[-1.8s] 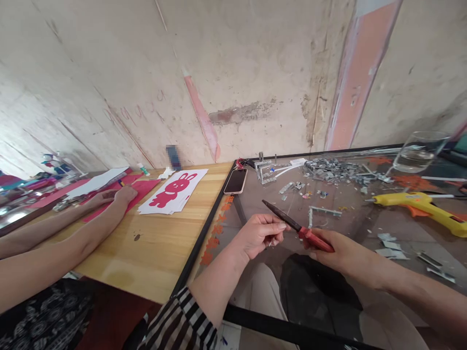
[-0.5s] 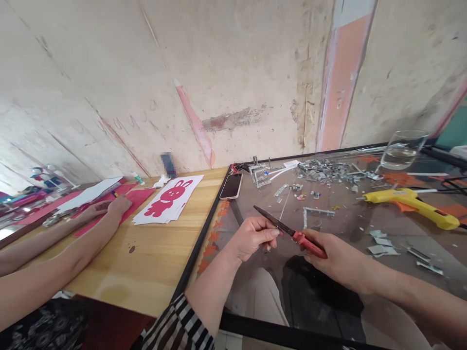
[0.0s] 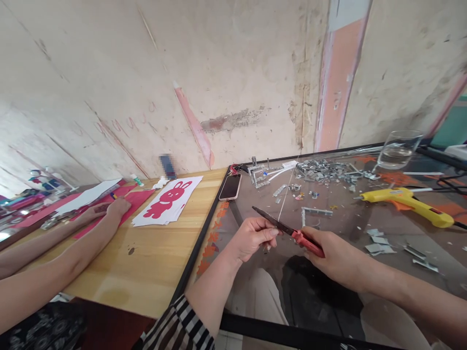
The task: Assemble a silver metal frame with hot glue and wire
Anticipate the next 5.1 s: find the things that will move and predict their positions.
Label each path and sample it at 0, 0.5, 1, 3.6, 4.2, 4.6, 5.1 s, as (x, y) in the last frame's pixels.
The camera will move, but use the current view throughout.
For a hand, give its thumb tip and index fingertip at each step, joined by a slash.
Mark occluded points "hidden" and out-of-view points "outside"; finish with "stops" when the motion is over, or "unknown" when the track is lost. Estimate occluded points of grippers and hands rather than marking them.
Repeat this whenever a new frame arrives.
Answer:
thin silver wire: (282, 207) (283, 206) (285, 206) (276, 221) (270, 219) (275, 218) (279, 219)
left hand: (279, 231)/(279, 235) (282, 230)/(282, 234) (282, 229)/(283, 234) (275, 233)/(279, 235) (273, 222)/(274, 223) (283, 227)/(283, 229) (286, 229)/(288, 229)

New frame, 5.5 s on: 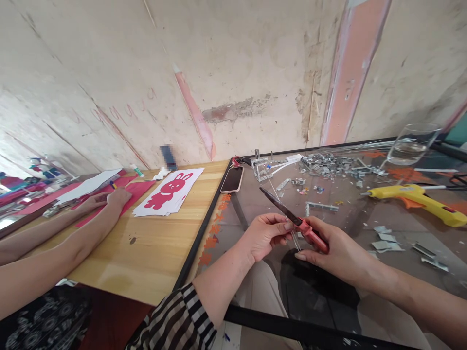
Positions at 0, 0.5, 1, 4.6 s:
thin silver wire: (285, 213) (285, 213) (286, 213) (301, 207)
left hand: (293, 225)/(292, 225) (294, 226)/(292, 227) (295, 227)/(292, 228) (298, 235)/(300, 235)

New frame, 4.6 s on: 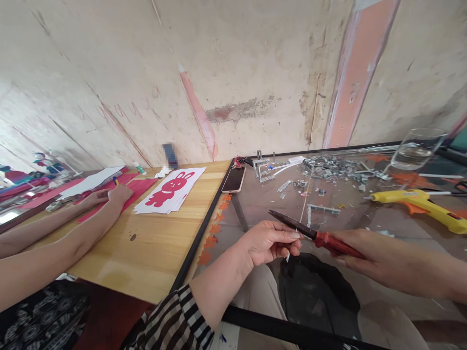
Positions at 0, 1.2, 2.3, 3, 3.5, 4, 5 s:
red-handled pliers: hidden (310, 235) (303, 233) (301, 229) stops
thin silver wire: (303, 209) (298, 202) (294, 198) stops
left hand: (299, 237)/(301, 237) (294, 234)/(293, 236) (289, 230)/(284, 232) stops

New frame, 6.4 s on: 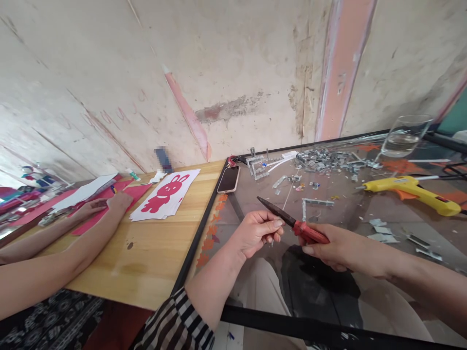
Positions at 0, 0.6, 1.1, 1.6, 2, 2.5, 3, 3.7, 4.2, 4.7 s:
red-handled pliers: (296, 225) (297, 224) (299, 222) (298, 249) (296, 252) (299, 228) (301, 221) (298, 225) (299, 223) (315, 206)
thin silver wire: (287, 197) (287, 197) (287, 200) (274, 204) (272, 203) (271, 213) (281, 209) (282, 205) (284, 205) (273, 205)
left hand: (284, 223)/(281, 226) (285, 223)/(283, 225) (274, 217)/(273, 218) (273, 220)/(275, 218) (274, 220)/(277, 218) (273, 213)/(273, 211) (289, 221)/(289, 221) (290, 224)/(291, 223) (292, 224)/(294, 224) (277, 219)/(276, 217)
right hand: (301, 248)/(307, 248) (307, 245)/(308, 245) (307, 245)/(309, 245) (318, 278)/(308, 272) (317, 283)/(308, 275) (308, 259)/(297, 244) (299, 246)/(295, 231) (301, 247)/(292, 224) (298, 247)/(291, 225) (318, 224)/(316, 230)

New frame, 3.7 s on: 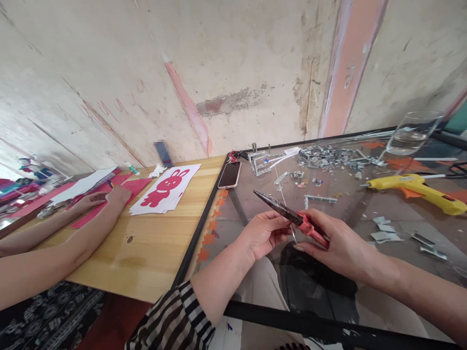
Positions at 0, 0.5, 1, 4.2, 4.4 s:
red-handled pliers: (301, 222) (302, 219) (319, 202) (308, 229) (308, 230)
thin silver wire: (285, 201) (287, 201) (276, 201) (294, 212) (294, 212)
left hand: (293, 220)/(293, 219) (295, 221)/(296, 220) (280, 215)/(279, 213) (289, 230)/(289, 229) (289, 231)/(289, 230)
right hand: (303, 243)/(295, 221) (301, 243)/(294, 221) (323, 221)/(319, 226) (323, 250)/(329, 252) (325, 252)/(331, 256)

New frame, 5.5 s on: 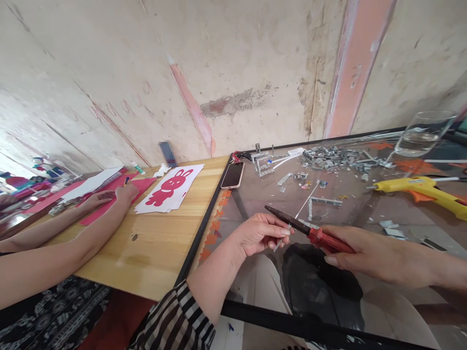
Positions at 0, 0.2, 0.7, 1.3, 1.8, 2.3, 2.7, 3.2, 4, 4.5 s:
red-handled pliers: (310, 232) (309, 232) (306, 228) (304, 226) (305, 225) (306, 225) (304, 224) (304, 223) (305, 220) (304, 219)
thin silver wire: (297, 215) (296, 216) (293, 213) (293, 207) (293, 206) (291, 208) (290, 206) stops
left hand: (291, 233)/(292, 233) (289, 233)/(291, 233) (288, 230)/(287, 228) (287, 226)/(286, 226) (288, 226)/(286, 225) (289, 225)/(287, 225) stops
right hand: (328, 259)/(329, 258) (327, 256)/(325, 255) (319, 249)/(319, 248) (317, 242)/(318, 243) (316, 242)/(315, 239) (315, 245)/(314, 241) (313, 247)/(312, 245) (310, 243)/(309, 243) (316, 235)/(317, 233) (314, 237)/(316, 234)

